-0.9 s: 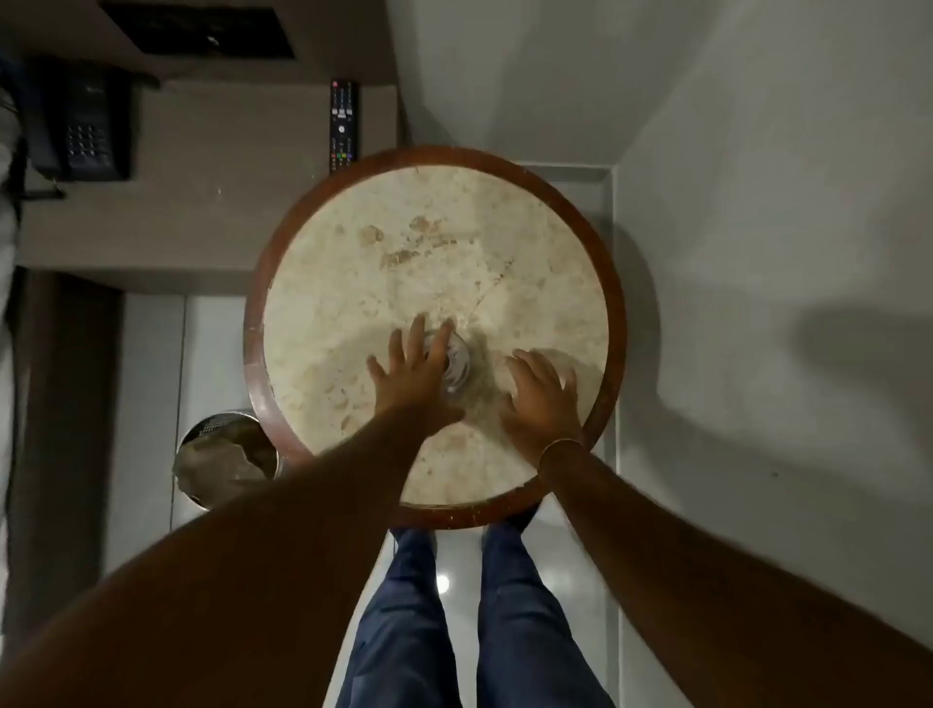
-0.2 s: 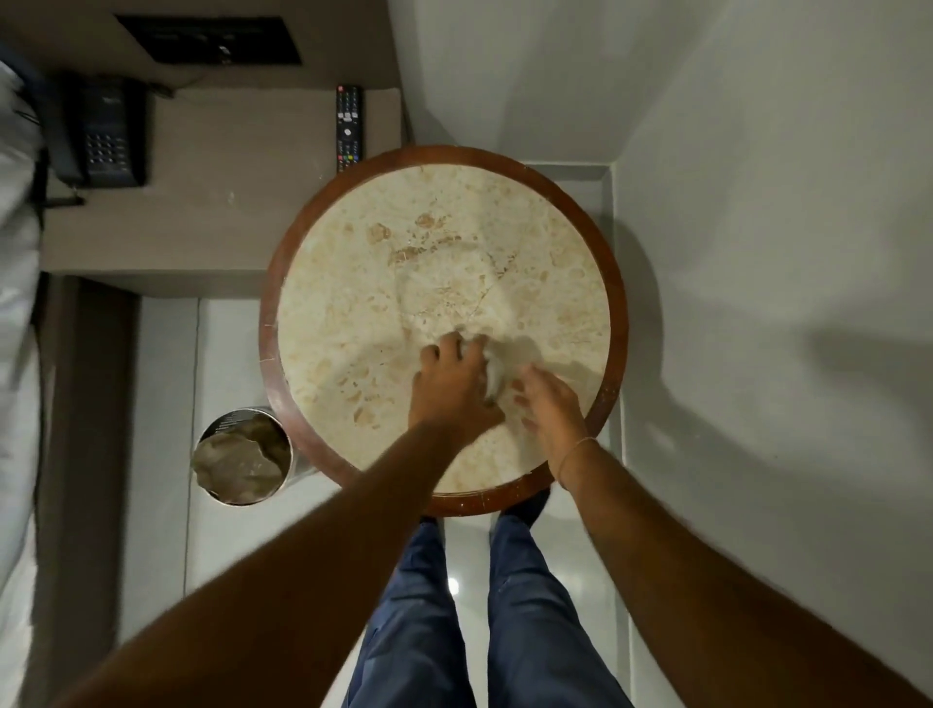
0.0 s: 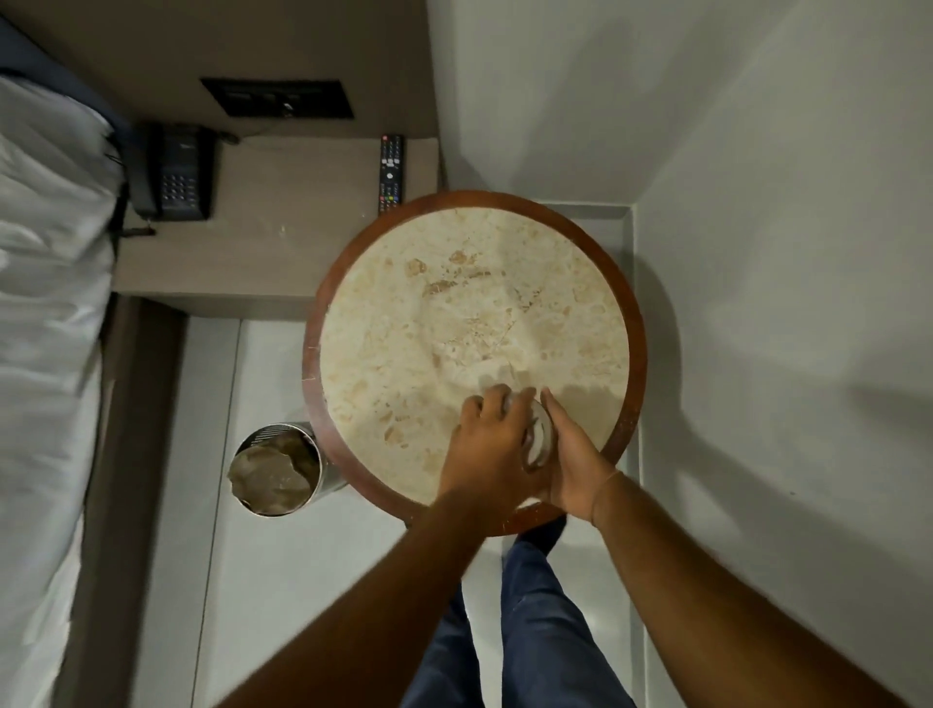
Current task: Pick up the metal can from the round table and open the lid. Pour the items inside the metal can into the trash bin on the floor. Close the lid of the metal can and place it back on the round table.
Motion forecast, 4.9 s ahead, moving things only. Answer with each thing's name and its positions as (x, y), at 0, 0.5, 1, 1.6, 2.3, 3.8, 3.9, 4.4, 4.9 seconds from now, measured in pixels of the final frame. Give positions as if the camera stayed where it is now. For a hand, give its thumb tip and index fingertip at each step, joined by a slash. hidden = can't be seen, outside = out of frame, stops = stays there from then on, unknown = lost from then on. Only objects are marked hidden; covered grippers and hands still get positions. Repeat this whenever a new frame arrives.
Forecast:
round metal can body: (538, 434) (443, 469) (235, 486) (203, 503) (199, 503) (198, 491) (206, 485) (328, 447) (483, 384)
ring-shaped metal lid: (523, 428) (390, 493) (293, 647) (281, 644) (283, 629) (228, 606) (216, 595) (298, 458) (476, 382)
left hand: (546, 467)/(525, 385) (432, 512)/(371, 446) (323, 634)/(275, 624) (299, 622)/(259, 641) (299, 608)/(260, 627) (252, 583)/(201, 600) (241, 573)/(186, 585) (336, 474)/(283, 412) (497, 412)/(472, 346)
right hand: (545, 390)/(502, 415) (435, 422)/(410, 460) (217, 454)/(218, 465) (190, 533)/(198, 485) (186, 531)/(186, 481) (178, 512)/(194, 479) (179, 472)/(203, 467) (337, 420)/(313, 431) (543, 386)/(525, 392)

